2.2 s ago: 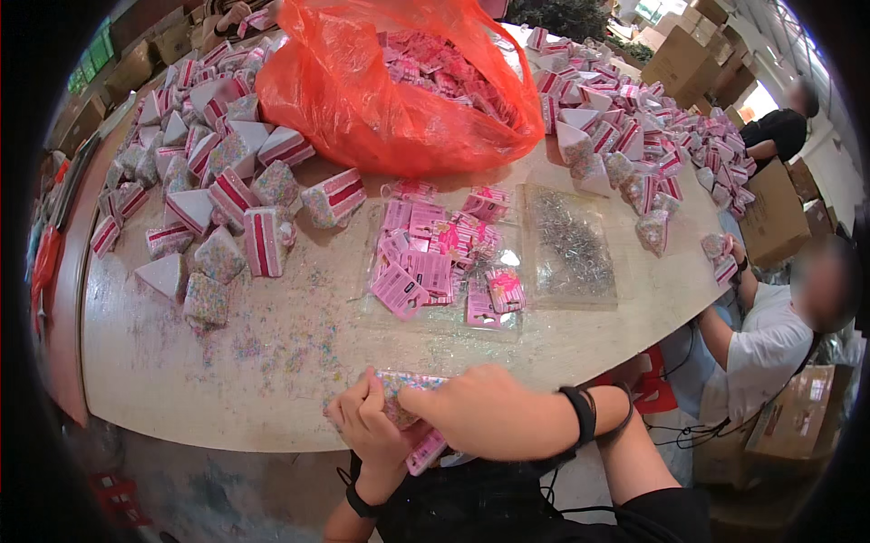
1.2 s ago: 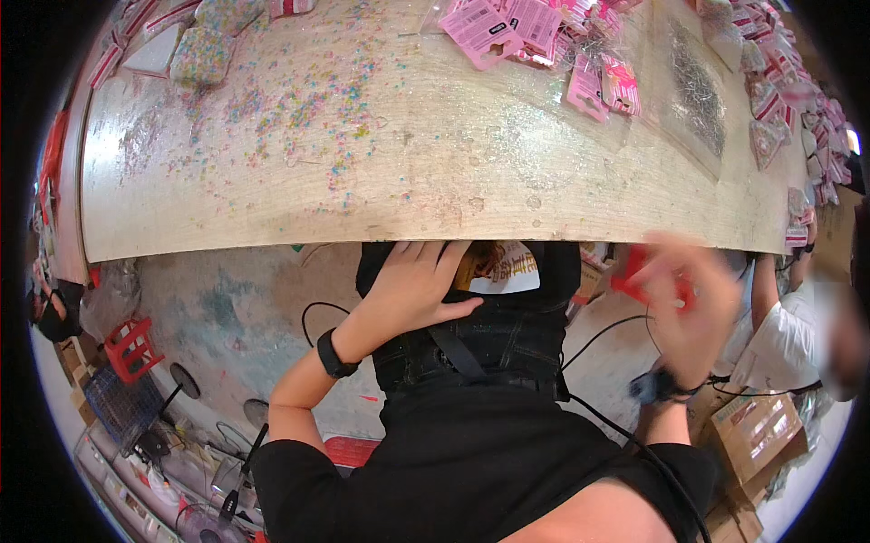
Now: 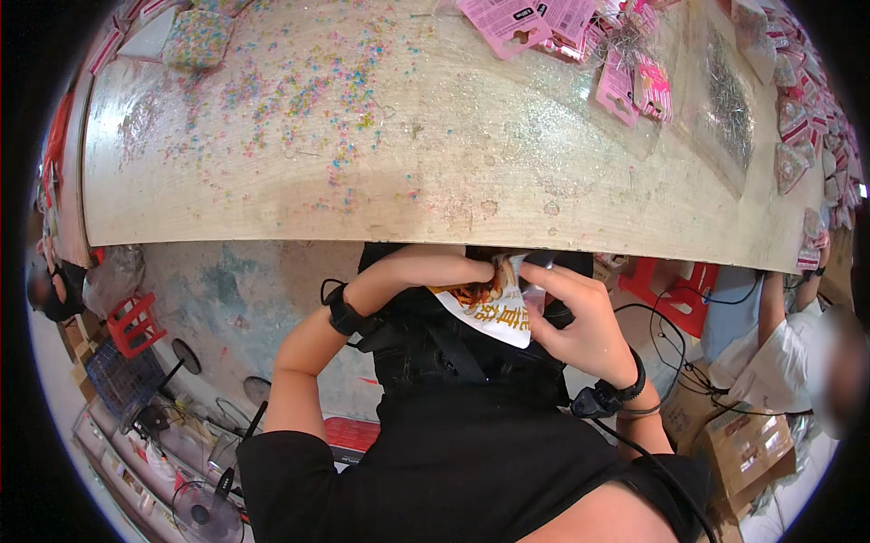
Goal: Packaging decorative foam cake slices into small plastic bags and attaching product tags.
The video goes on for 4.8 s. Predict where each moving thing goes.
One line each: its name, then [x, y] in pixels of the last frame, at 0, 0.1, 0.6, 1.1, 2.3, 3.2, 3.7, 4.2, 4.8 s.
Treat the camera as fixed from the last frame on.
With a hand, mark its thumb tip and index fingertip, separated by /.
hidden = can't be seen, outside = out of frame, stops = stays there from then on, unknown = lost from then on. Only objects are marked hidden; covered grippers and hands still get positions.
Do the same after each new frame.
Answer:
white and yellow snack pouch: [489, 304] [483, 310] [500, 312] [478, 305] [553, 284] stops
small cardboard box: hidden hidden hidden [645, 262] hidden [642, 328] [653, 402] [611, 326] [623, 294]
left hand: [489, 278]/[505, 255] [486, 282]/[516, 252] [490, 285]/[505, 266] [470, 279]/[482, 267] [437, 245]/[447, 227] [295, 261]/[295, 241] [344, 235]/[350, 211] [360, 221]/[370, 195] [401, 268]/[412, 230]
right hand: [523, 312]/[513, 262] [517, 317]/[501, 262] [528, 315]/[534, 296] [510, 314]/[518, 293] [651, 273]/[653, 265] [640, 335]/[633, 339] [648, 406]/[642, 402] [596, 333]/[596, 334] [553, 273]/[552, 252]

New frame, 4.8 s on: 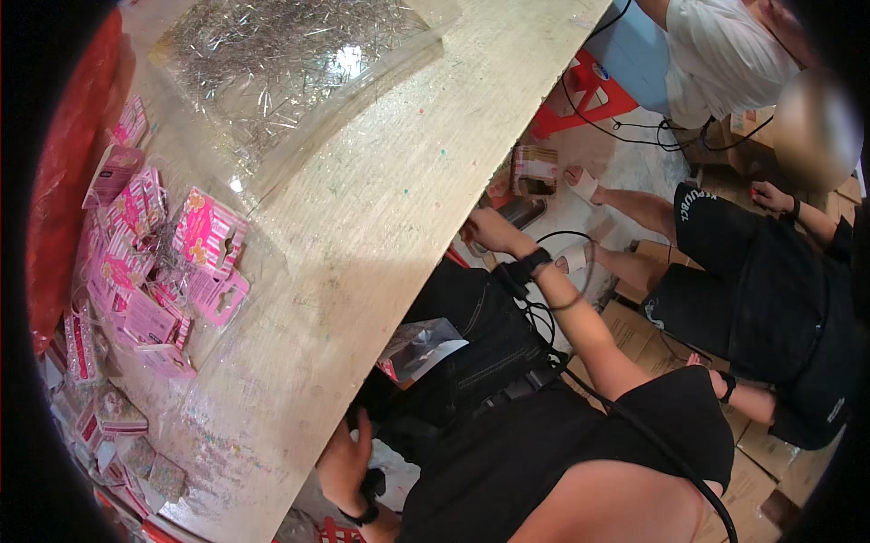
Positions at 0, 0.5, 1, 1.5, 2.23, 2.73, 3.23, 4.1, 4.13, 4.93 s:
small cardboard box: [536, 170] [533, 170] [532, 170] [547, 193] stops
sprinkled foam cake slice: [166, 478] [166, 478] [166, 470] [282, 465] [249, 439] [249, 439] [253, 415] [262, 390] stops
left hand: [358, 416]/[334, 390] [172, 466]/[137, 462] [174, 465]/[145, 459] [258, 492]/[230, 462] [243, 497]/[234, 482] [273, 488]/[259, 499] [308, 420]/[214, 434] [142, 336]/[96, 289] [143, 334]/[101, 283] [115, 444]/[82, 420]
right hand: [468, 232]/[448, 219] [423, 168]/[389, 134] [537, 196]/[532, 188] [512, 233]/[521, 222] outside outside [420, 172]/[401, 166] [334, 217]/[325, 207] [324, 226]/[316, 216] [287, 435]/[281, 433]

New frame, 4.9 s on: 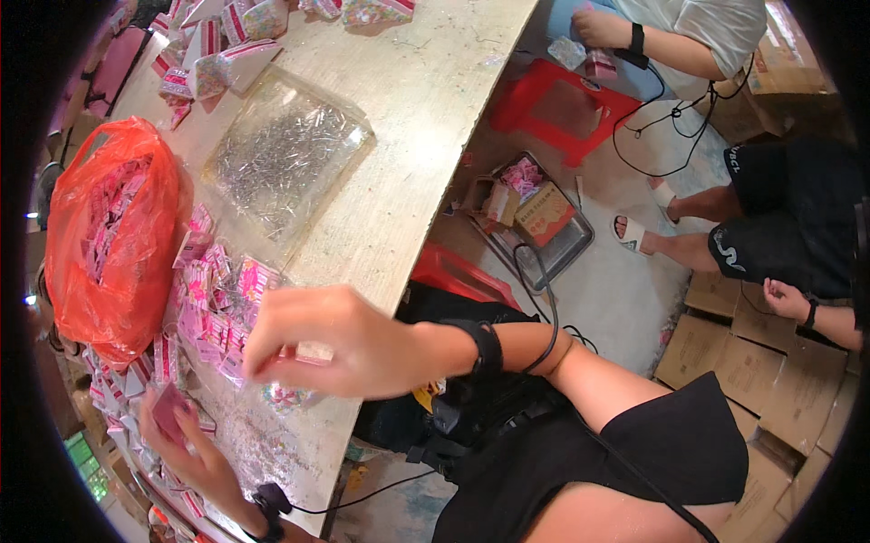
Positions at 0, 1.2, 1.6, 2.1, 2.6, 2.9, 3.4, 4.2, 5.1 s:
small cardboard box: [495, 202] hidden [541, 187] [504, 192] [504, 192] [504, 192] [504, 192] [504, 192] hidden
pink product tag: [170, 413] hidden [394, 481] [410, 445] [386, 436] [412, 445] [419, 438] [423, 454] hidden
left hand: [178, 411]/[156, 391] [421, 488]/[413, 494] [406, 474]/[399, 471] [416, 442]/[405, 461] [405, 430]/[393, 453] [413, 436]/[398, 454] [430, 445]/[404, 438] [418, 450]/[401, 459] [416, 441]/[392, 454]
right hand: [270, 379]/[261, 368] [482, 214]/[476, 204] [527, 231]/[519, 221] [433, 411]/[422, 412] [408, 447]/[401, 440] [425, 443]/[416, 439] [409, 431]/[401, 425] [419, 453]/[401, 452] [424, 444]/[424, 439]

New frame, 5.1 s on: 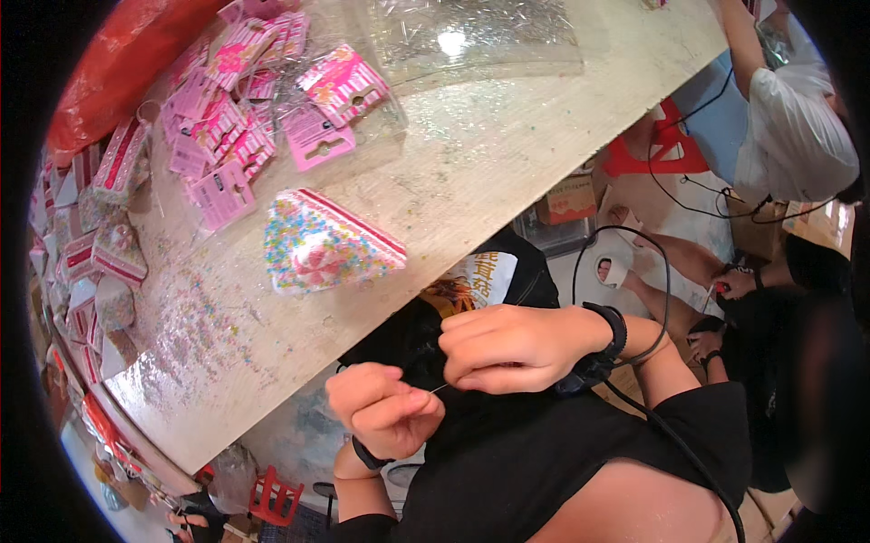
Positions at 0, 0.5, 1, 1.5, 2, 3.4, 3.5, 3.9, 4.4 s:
sprinkled foam cake slice: [326, 244] [326, 244] [326, 244] [326, 244] [326, 244] [342, 282] [328, 276] [370, 295] hidden
pink product tag: hidden hidden [521, 362] [526, 356] [519, 362] hidden hidden [494, 289] hidden
left hand: [444, 380]/[424, 394] [450, 384]/[480, 365] [467, 382]/[462, 382] [458, 377]/[459, 384] [460, 383]/[462, 387] [367, 285]/[300, 318] [366, 282]/[291, 328] [389, 309]/[348, 345] [411, 299]/[331, 297]
right hand: [465, 389]/[464, 382] [494, 394]/[491, 385] [493, 378]/[490, 365] [486, 380]/[474, 373] [486, 382]/[485, 376] [437, 279]/[388, 273] [431, 297]/[377, 290] [438, 323]/[426, 305] unknown

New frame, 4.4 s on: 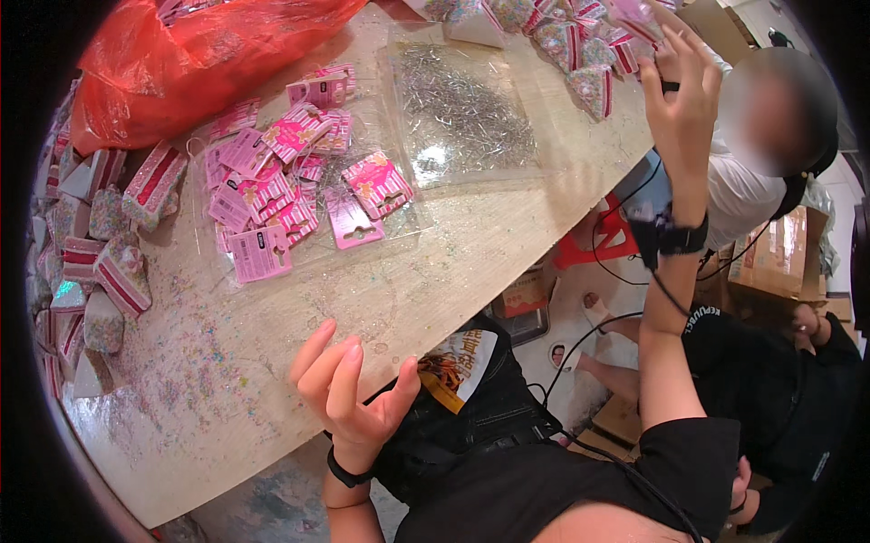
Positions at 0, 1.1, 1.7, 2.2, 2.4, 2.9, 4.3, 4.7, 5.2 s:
sprinkled foam cake slice: [92, 375] [81, 335] [82, 396] [321, 349] [321, 345] [359, 371] [330, 317] stops
pink product tag: [260, 254] [260, 254] [260, 254] [260, 254] [260, 254] [260, 254] [302, 214] [278, 204] [281, 194]
left hand: [408, 361]/[353, 349] [92, 354]/[66, 350] [94, 392]/[67, 401] [360, 372]/[287, 376] [355, 364]/[285, 361] [327, 357]/[322, 347] [301, 226]/[299, 199] [278, 197]/[282, 217] [214, 207]/[231, 164]
right hand: [664, 57]/[671, 42] [576, 157]/[567, 156] [578, 158]/[569, 158] [475, 167]/[454, 165] [385, 162]/[369, 157] [373, 150]/[368, 143] [360, 153]/[351, 114] [349, 221]/[339, 228] [357, 233]/[383, 220]

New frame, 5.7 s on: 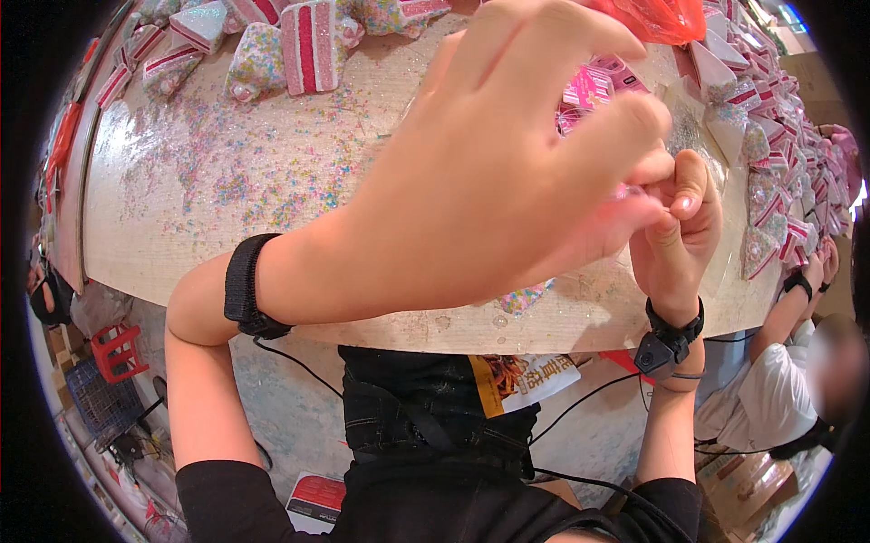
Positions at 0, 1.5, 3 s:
left hand: [603, 163]/[619, 119] [565, 225]/[589, 203] [531, 256]/[567, 184]
right hand: [656, 214]/[673, 213] [625, 222]/[651, 192] [651, 206]/[667, 171]

